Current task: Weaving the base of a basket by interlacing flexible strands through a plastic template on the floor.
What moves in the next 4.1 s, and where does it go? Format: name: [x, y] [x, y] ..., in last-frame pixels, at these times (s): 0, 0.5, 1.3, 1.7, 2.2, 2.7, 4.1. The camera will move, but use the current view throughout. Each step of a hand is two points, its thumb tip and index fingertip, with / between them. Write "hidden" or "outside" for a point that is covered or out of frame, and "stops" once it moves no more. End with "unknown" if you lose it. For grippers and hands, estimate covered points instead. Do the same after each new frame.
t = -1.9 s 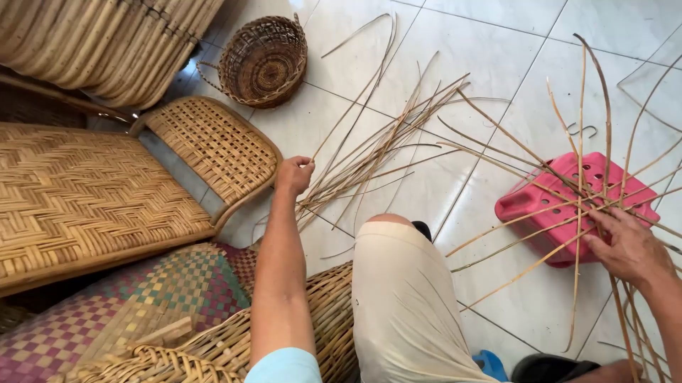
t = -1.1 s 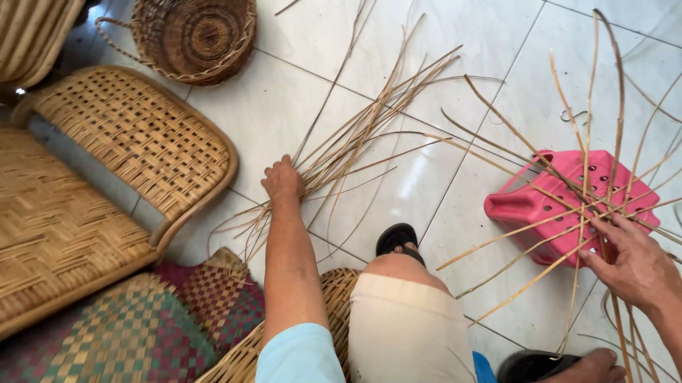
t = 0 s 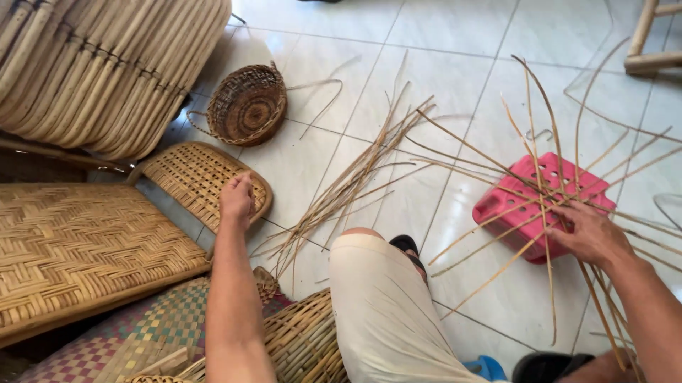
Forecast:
long rattan strand: [300, 113] [515, 112] [651, 152] [632, 143] outside [598, 121] [443, 190]
left hand: [248, 179]/[253, 172] [419, 151]/[425, 145] [402, 146]/[405, 154] [398, 151]/[413, 158] [524, 156]/[514, 168] [485, 149]/[492, 146] [545, 199]/[551, 200]
right hand: [544, 229]/[551, 208] [565, 192]/[579, 164] [674, 145]/[658, 144] [678, 127]/[663, 119] [641, 140]/[633, 126] [527, 233]/[535, 202] [516, 243]/[526, 218]

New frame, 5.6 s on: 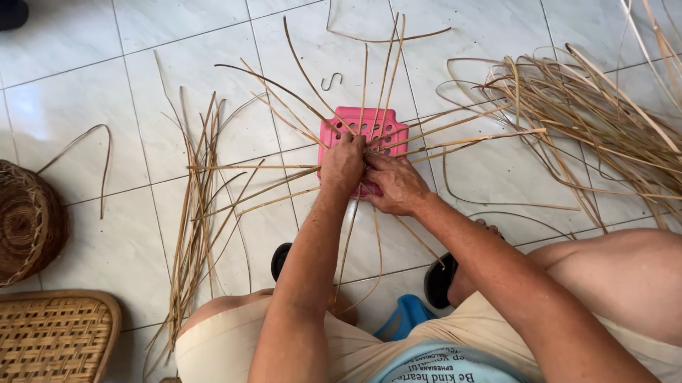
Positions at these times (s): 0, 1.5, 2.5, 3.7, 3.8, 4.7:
long rattan strand: [288, 197] [442, 61] hidden hidden hidden hidden
right hand: [362, 200]/[362, 180] [379, 115]/[381, 118] [380, 153]/[373, 124] [378, 154]/[380, 141] stops

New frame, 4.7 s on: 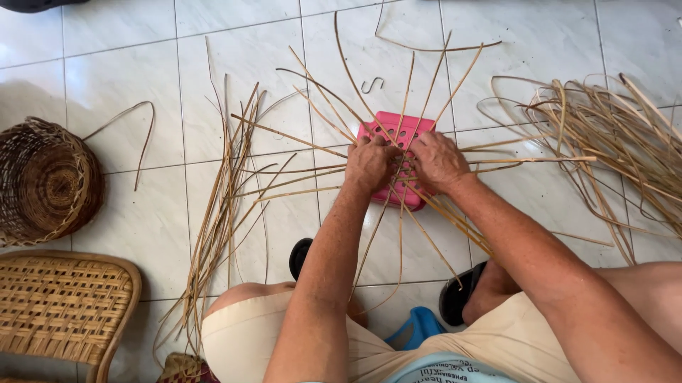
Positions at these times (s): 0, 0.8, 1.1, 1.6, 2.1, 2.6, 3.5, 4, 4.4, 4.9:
left hand: [394, 169]/[400, 156] [380, 153]/[386, 154] [380, 152]/[391, 153] [372, 156]/[380, 157] [371, 154]/[374, 158] [380, 143]/[368, 146] [424, 136]/[412, 104] [422, 123]/[408, 115] [361, 164]/[348, 156] [380, 177]/[374, 160]
right hand: [414, 163]/[415, 154] [415, 176]/[397, 158] [417, 174]/[399, 154] [406, 172]/[399, 157] [409, 172]/[399, 155] [411, 174]/[401, 158] [412, 175]/[402, 168] [412, 174]/[402, 166] [408, 176]/[400, 158] [407, 174]/[399, 158]

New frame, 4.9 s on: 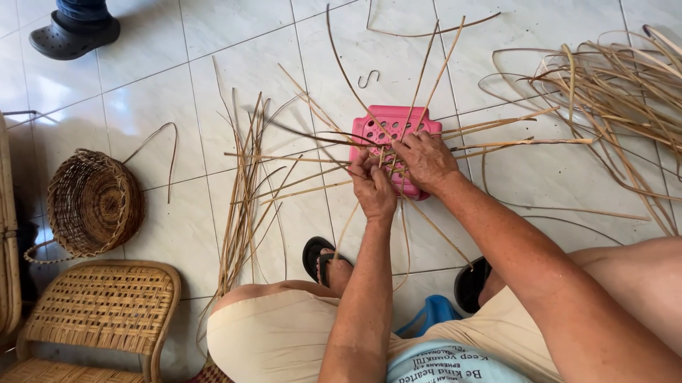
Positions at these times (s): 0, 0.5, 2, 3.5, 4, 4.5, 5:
left hand: [375, 167]/[367, 151] [384, 159]/[379, 142] [389, 165]/[387, 148] [385, 158]/[389, 145] [387, 162]/[390, 146] [386, 156]/[389, 147] [381, 170]/[374, 161]
right hand: [404, 161]/[394, 147] [402, 160]/[394, 147] [408, 135]/[401, 125] [401, 157]/[396, 132] [400, 154]/[392, 139] [399, 149]/[390, 142] [401, 160]/[386, 142]

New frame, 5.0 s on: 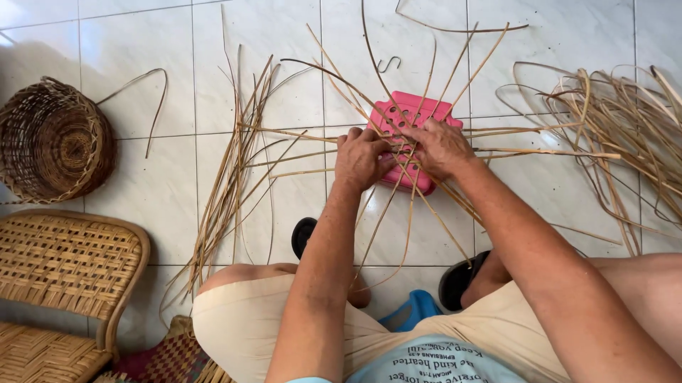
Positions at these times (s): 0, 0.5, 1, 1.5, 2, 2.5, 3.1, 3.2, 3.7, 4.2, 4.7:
left hand: [396, 162]/[390, 152] [402, 175]/[394, 160] [399, 164]/[394, 154] [403, 161]/[395, 155] [384, 151]/[381, 148] [399, 144]/[387, 133] [403, 172]/[392, 139] [403, 171]/[396, 135] [389, 158]/[400, 132] [386, 159]/[404, 131] [387, 158]/[401, 126]
right hand: [417, 155]/[404, 134] [417, 150]/[409, 124] [400, 170]/[408, 129] [407, 167]/[406, 130] [455, 144]/[451, 118] [443, 195]/[452, 195] [412, 165]/[409, 127] [413, 164]/[415, 130] [413, 165]/[414, 135] stops

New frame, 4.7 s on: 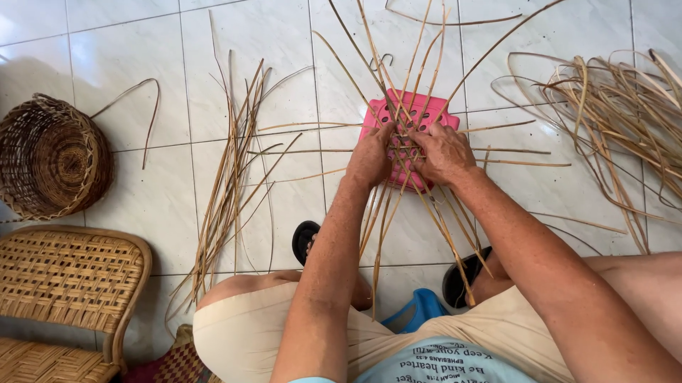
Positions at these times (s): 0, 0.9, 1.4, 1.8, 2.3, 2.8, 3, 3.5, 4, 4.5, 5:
thin pale rattan strand: hidden hidden hidden hidden [207, 157] [105, 153] [169, 104] [295, 202] [273, 214] [278, 177] [273, 177]
left hand: [383, 158]/[396, 125] [397, 141]/[401, 134] [201, 183]/[195, 179] [210, 212]/[214, 201] [203, 197]/[203, 201] [107, 167]/[114, 159] [157, 111]/[167, 102] [397, 135]/[399, 128] [404, 127]/[403, 123] [409, 111]/[411, 108] [395, 114]/[394, 111]
right hand: [412, 166]/[409, 136] [415, 165]/[412, 132] [415, 164]/[417, 129] [414, 165]/[417, 128] [418, 165]/[420, 130] [410, 166]/[404, 130] [410, 166]/[408, 132] [413, 173]/[413, 146] [417, 170]/[416, 147] [437, 100]/[431, 99] [455, 95]/[447, 98]

